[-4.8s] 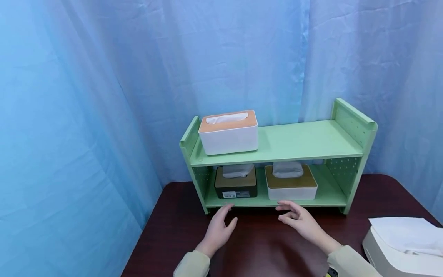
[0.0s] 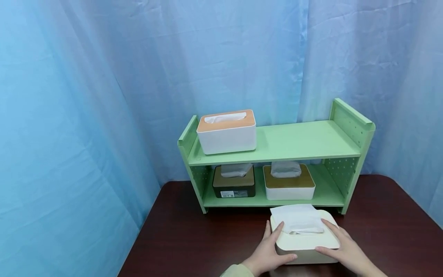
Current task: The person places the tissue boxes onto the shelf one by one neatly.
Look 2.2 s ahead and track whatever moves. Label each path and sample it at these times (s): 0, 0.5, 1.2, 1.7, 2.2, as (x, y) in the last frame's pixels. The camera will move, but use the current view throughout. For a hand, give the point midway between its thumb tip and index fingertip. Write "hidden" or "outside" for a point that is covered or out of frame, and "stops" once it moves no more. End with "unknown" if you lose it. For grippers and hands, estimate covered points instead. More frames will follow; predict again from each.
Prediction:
cream rounded tissue box: (305, 235) (291, 235) (284, 238) (282, 238) (281, 236)
left hand: (292, 235) (277, 234) (268, 237) (268, 239) (265, 236)
right hand: (322, 231) (307, 230) (303, 234) stops

